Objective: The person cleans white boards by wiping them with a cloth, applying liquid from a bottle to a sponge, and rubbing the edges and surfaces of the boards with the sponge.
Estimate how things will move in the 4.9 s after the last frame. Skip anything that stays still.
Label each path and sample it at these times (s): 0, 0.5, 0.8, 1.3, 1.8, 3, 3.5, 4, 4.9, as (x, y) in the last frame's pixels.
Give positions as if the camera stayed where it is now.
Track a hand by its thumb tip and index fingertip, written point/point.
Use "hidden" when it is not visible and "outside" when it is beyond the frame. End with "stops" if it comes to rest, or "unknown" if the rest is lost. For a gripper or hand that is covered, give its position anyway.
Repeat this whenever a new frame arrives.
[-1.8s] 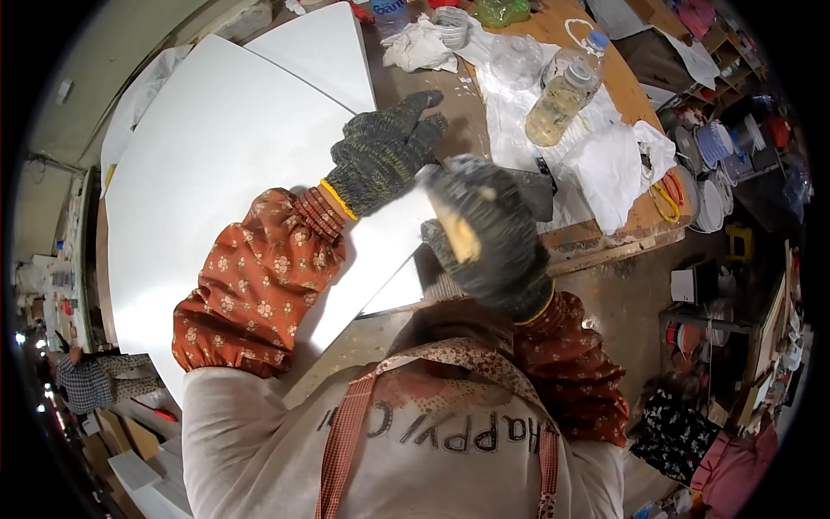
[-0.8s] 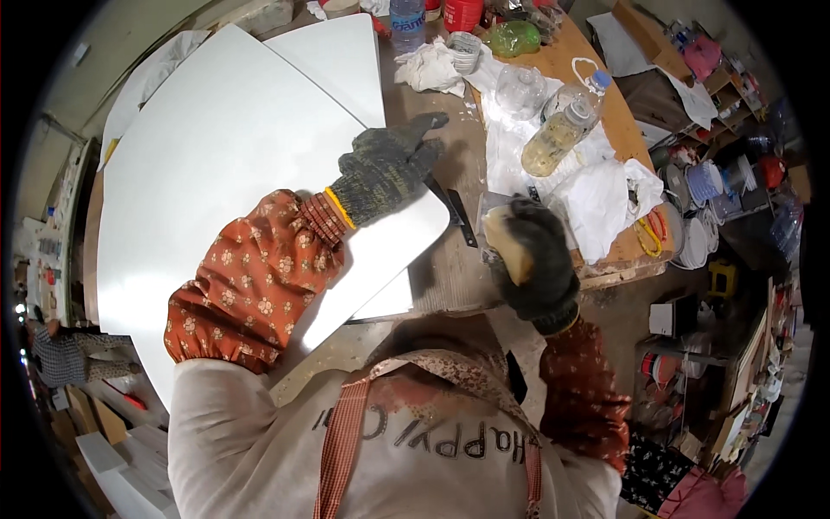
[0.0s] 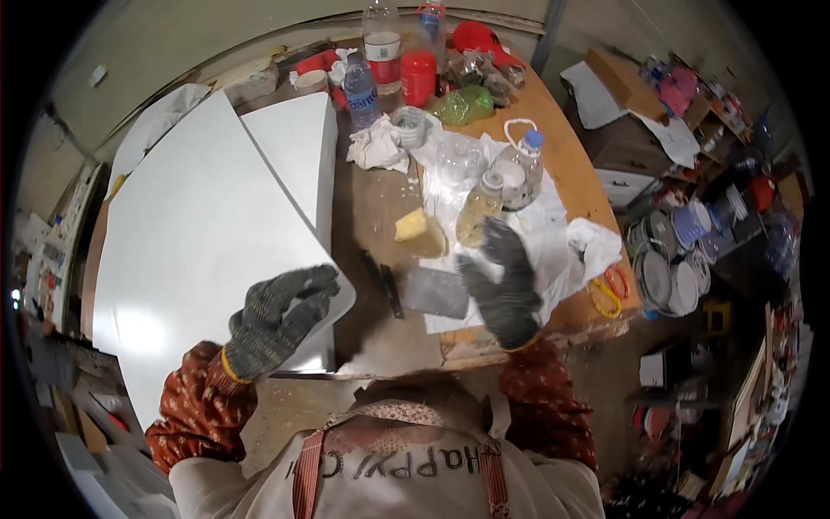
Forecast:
yellow sponge: (420, 232) (420, 232) (420, 232) (420, 232) (420, 232) (380, 197) (380, 188) stops
large clear bottle with blue cap and white handle: (517, 171) (505, 174) (537, 136) stops
left hand: (320, 304)/(327, 275) (492, 271)/(470, 206) (460, 252)/(427, 195) (499, 206)/(468, 131) (410, 249)/(407, 192) (390, 186)/(370, 195) (456, 287)/(451, 263) (455, 313)/(429, 281) (470, 229)/(482, 160)
right hand: (460, 263)/(485, 228) (507, 150)/(513, 116) (554, 106)/(550, 85) (534, 100)/(542, 74) (478, 157)/(470, 119) (458, 137)/(454, 106) (515, 187)/(508, 174) (464, 278)/(457, 253) (460, 288)/(470, 259)

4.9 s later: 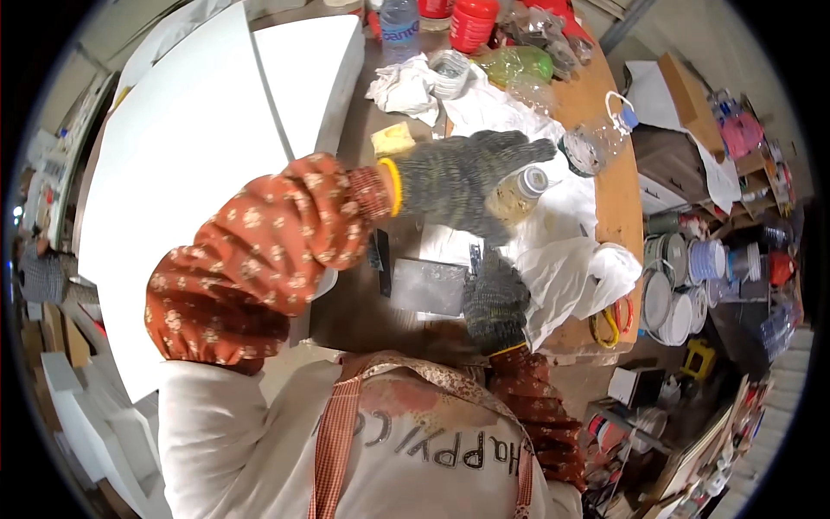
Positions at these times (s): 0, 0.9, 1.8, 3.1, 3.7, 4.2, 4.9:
yellow sponge: (393, 140) (393, 140) (393, 140) (396, 156) (463, 176) (485, 181) (510, 181)
small bottle of yellowish liquid: (516, 196) (492, 155) (493, 154) (422, 76) stops
small paste-stained scraper blade: (475, 258) hidden (578, 208) (538, 177) (549, 160) (539, 168) (564, 188)
left hand: (497, 223)/(536, 148) (508, 165)/(515, 131) (489, 153)/(495, 122) (388, 174)/(404, 120) (471, 186)/(477, 158) (488, 211)/(486, 161) (521, 216)/(516, 164)
right hand: (466, 271)/(486, 243) (465, 268)/(481, 247) (584, 225)/(580, 202) (546, 176)/(544, 169) (557, 168)/(557, 160) (551, 168)/(547, 163) (584, 208)/(574, 196)

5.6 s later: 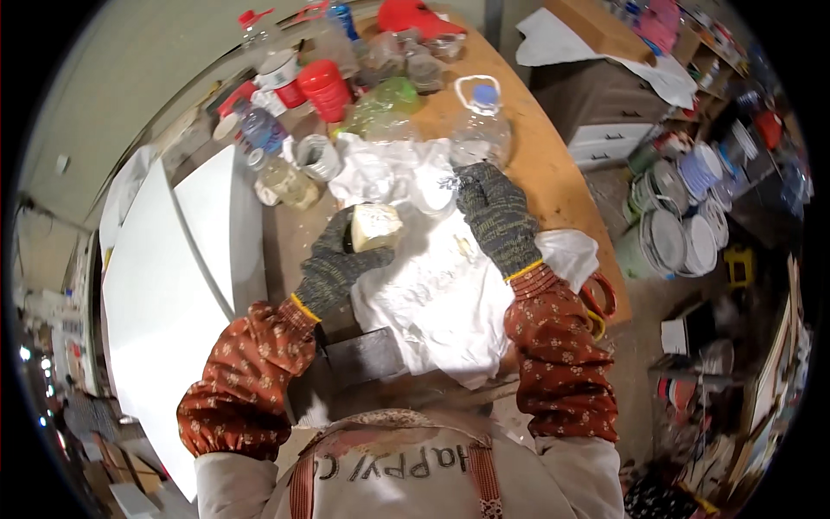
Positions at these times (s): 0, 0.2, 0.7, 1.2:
yellow sponge: (375, 227) (381, 226) (395, 222) (395, 209)
small paste-stained scraper blade: (449, 183) (448, 185) (448, 188) (444, 206)
left hand: (386, 252)/(374, 212) (392, 257)/(371, 210) (406, 249)/(373, 208) (413, 237)/(382, 191)
right hand: (463, 181)/(459, 174) (439, 190)/(438, 186) (463, 184)/(460, 183) (465, 229)/(462, 206)

